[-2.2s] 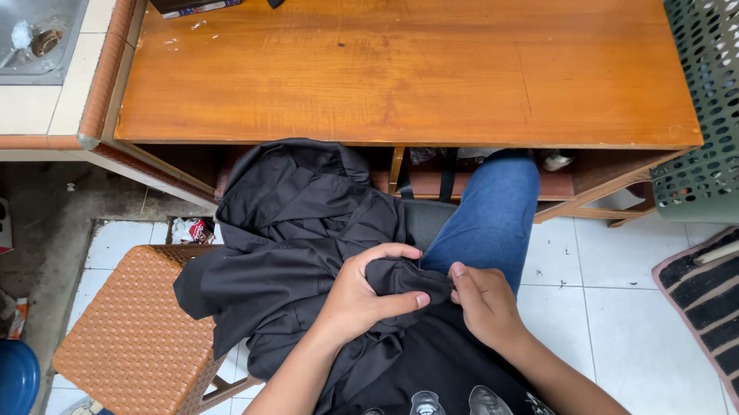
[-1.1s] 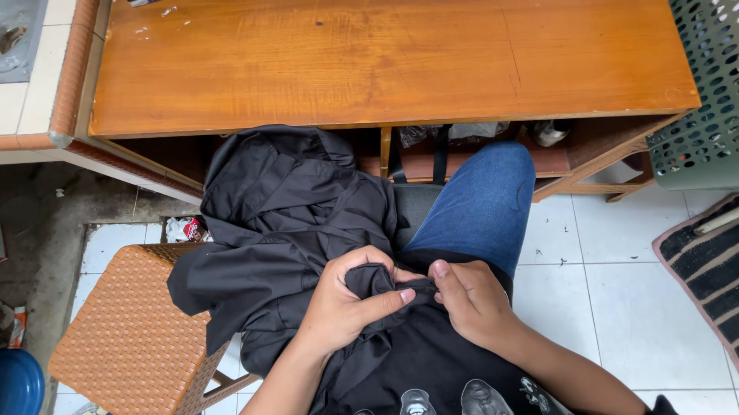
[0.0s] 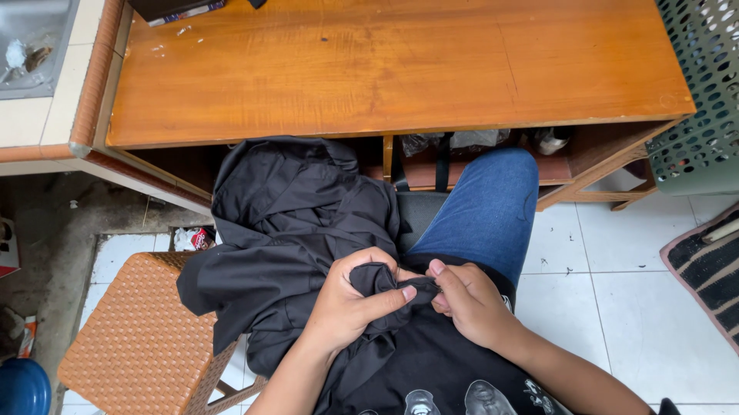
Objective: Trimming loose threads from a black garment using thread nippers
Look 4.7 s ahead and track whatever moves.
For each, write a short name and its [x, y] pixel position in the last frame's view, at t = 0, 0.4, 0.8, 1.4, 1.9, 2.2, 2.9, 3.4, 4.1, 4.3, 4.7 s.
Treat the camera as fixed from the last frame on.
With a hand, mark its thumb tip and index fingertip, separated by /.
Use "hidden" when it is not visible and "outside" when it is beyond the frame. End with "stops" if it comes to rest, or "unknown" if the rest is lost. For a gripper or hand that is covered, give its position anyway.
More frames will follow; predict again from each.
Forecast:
black thread nippers: [426, 279] [424, 269] [425, 268] [427, 281] [428, 282] [431, 284] [429, 284] [429, 284] [479, 310] [476, 324] [480, 319]
left hand: [415, 293]/[395, 287] [413, 279]/[393, 273] [413, 279]/[394, 271] [419, 292]/[388, 281] [416, 292]/[385, 281] [414, 295]/[381, 285] [419, 296]/[383, 284] [420, 293]/[387, 283] [419, 297]/[389, 299] [420, 298]/[392, 302] [408, 300]/[409, 259]
right hand: [435, 262]/[453, 307] [435, 252]/[449, 294] [437, 251]/[446, 293] [438, 266]/[454, 292] [441, 266]/[454, 292] [444, 272]/[446, 290] [441, 269]/[455, 293] [441, 265]/[458, 293] [477, 367]/[454, 294] [426, 320]/[439, 294] [432, 295]/[434, 288]

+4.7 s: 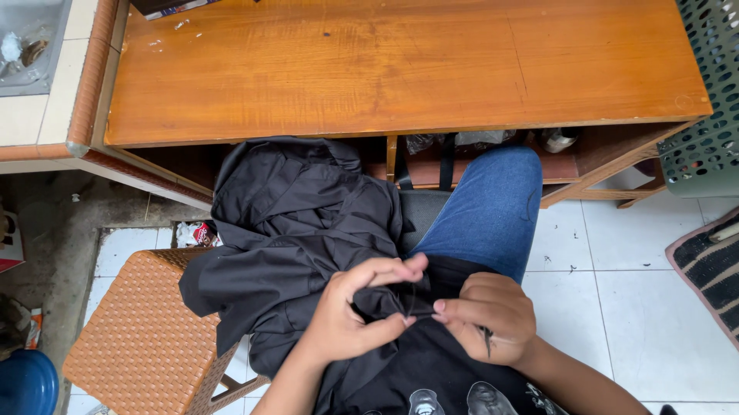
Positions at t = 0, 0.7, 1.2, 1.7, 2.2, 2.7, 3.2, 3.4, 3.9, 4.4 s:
black thread nippers: [486, 338] [493, 285] [488, 285] [434, 294] [432, 295] hidden hidden hidden hidden hidden
left hand: [412, 316]/[413, 275] [405, 279]/[421, 288] [436, 300]/[404, 298] [418, 298]/[376, 299] [421, 299]/[373, 305] stops
right hand: [436, 310]/[439, 303] [447, 294]/[450, 294] [444, 288]/[447, 290] [442, 297]/[446, 314] [436, 296]/[448, 317] [436, 296]/[448, 318] [438, 295]/[453, 319] [437, 294]/[454, 318] stops

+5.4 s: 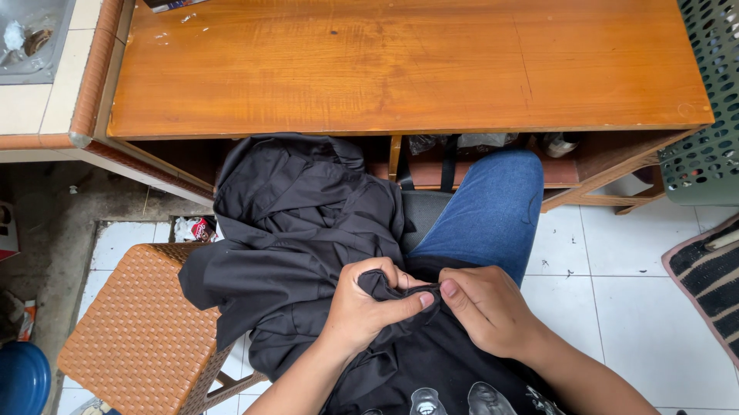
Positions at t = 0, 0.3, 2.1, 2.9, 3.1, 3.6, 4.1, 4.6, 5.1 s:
left hand: [430, 299]/[388, 299] [428, 290]/[407, 263] [434, 299]/[413, 280] [437, 306]/[417, 280] [432, 302]/[412, 272] stops

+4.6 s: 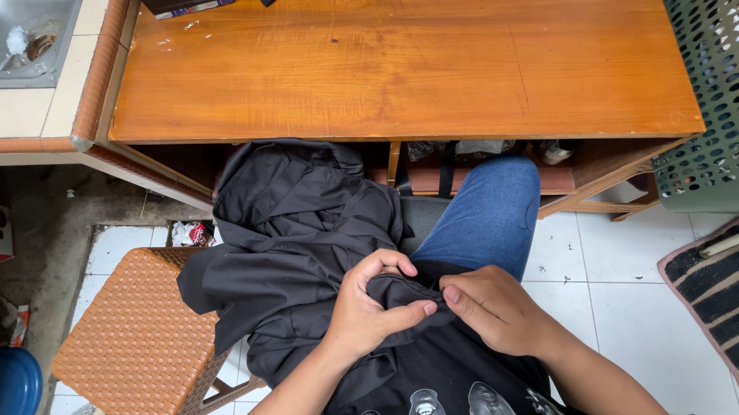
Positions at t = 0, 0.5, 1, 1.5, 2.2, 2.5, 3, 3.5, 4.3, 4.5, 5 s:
black thread nippers: hidden hidden hidden [439, 288] [438, 288] [438, 287] [435, 286] [440, 281] [503, 303] [527, 260] [501, 297]
left hand: [433, 305]/[412, 276] [433, 304]/[412, 278] [434, 305]/[414, 278] [429, 297]/[407, 272] [431, 300]/[410, 278] [431, 301]/[410, 280] [434, 302]/[413, 279] [425, 295]/[405, 269] [429, 328]/[414, 304] stops
right hand: [444, 289]/[473, 312] [445, 288]/[472, 311] [443, 290]/[469, 311] [446, 286]/[470, 309] [443, 289]/[465, 310] [443, 288]/[465, 309] [442, 287]/[464, 309] [457, 278]/[472, 305] [470, 305]/[462, 300] [502, 254]/[484, 244] [464, 307]/[463, 311]

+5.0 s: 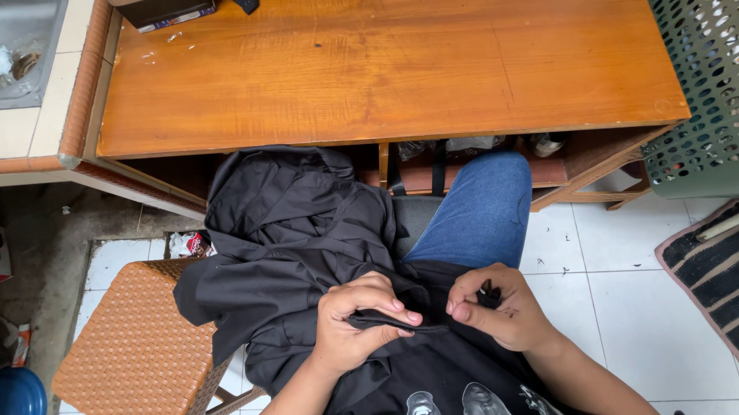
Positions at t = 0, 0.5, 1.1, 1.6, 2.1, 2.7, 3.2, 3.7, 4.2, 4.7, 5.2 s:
black thread nippers: [488, 295] [569, 250] [428, 306] [424, 302] [423, 298] stops
left hand: [414, 330]/[401, 310] [415, 312]/[403, 290] [423, 315]/[413, 306] [424, 316]/[414, 306] [420, 311]/[415, 301] stops
right hand: [451, 308]/[452, 311] [533, 236]/[546, 203] [443, 299]/[446, 308] [434, 292]/[448, 310] [433, 288]/[449, 306] [434, 288]/[449, 306] [433, 284]/[448, 305] [433, 285]/[451, 305] [431, 285]/[447, 306] [428, 281]/[448, 303] [427, 277]/[448, 301]

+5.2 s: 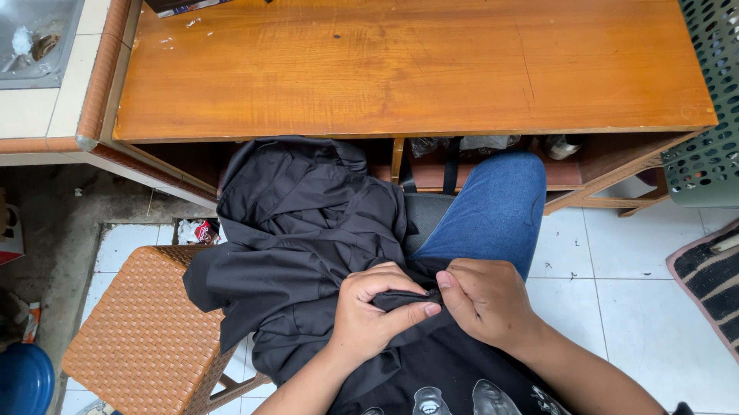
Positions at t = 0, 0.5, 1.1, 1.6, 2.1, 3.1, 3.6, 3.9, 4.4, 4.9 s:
black thread nippers: [435, 292] [432, 290] [434, 289] hidden hidden hidden [589, 232] [469, 287] [619, 232] [484, 297]
left hand: [439, 308]/[427, 297] [440, 308]/[426, 296] [432, 301]/[428, 291] [435, 299]/[428, 296] [434, 300]/[427, 297] [435, 300]/[428, 295] [424, 297]/[422, 294] [433, 297]/[424, 297] [418, 286]/[418, 275] [404, 287]/[405, 282]
right hand: [444, 273]/[464, 299] [440, 275]/[457, 298] [443, 273]/[463, 298] [440, 273]/[455, 297] [438, 275]/[452, 298] [450, 269]/[453, 289] [553, 239]/[523, 219] [426, 295]/[416, 284] [695, 217]/[615, 187] [443, 309]/[440, 289]

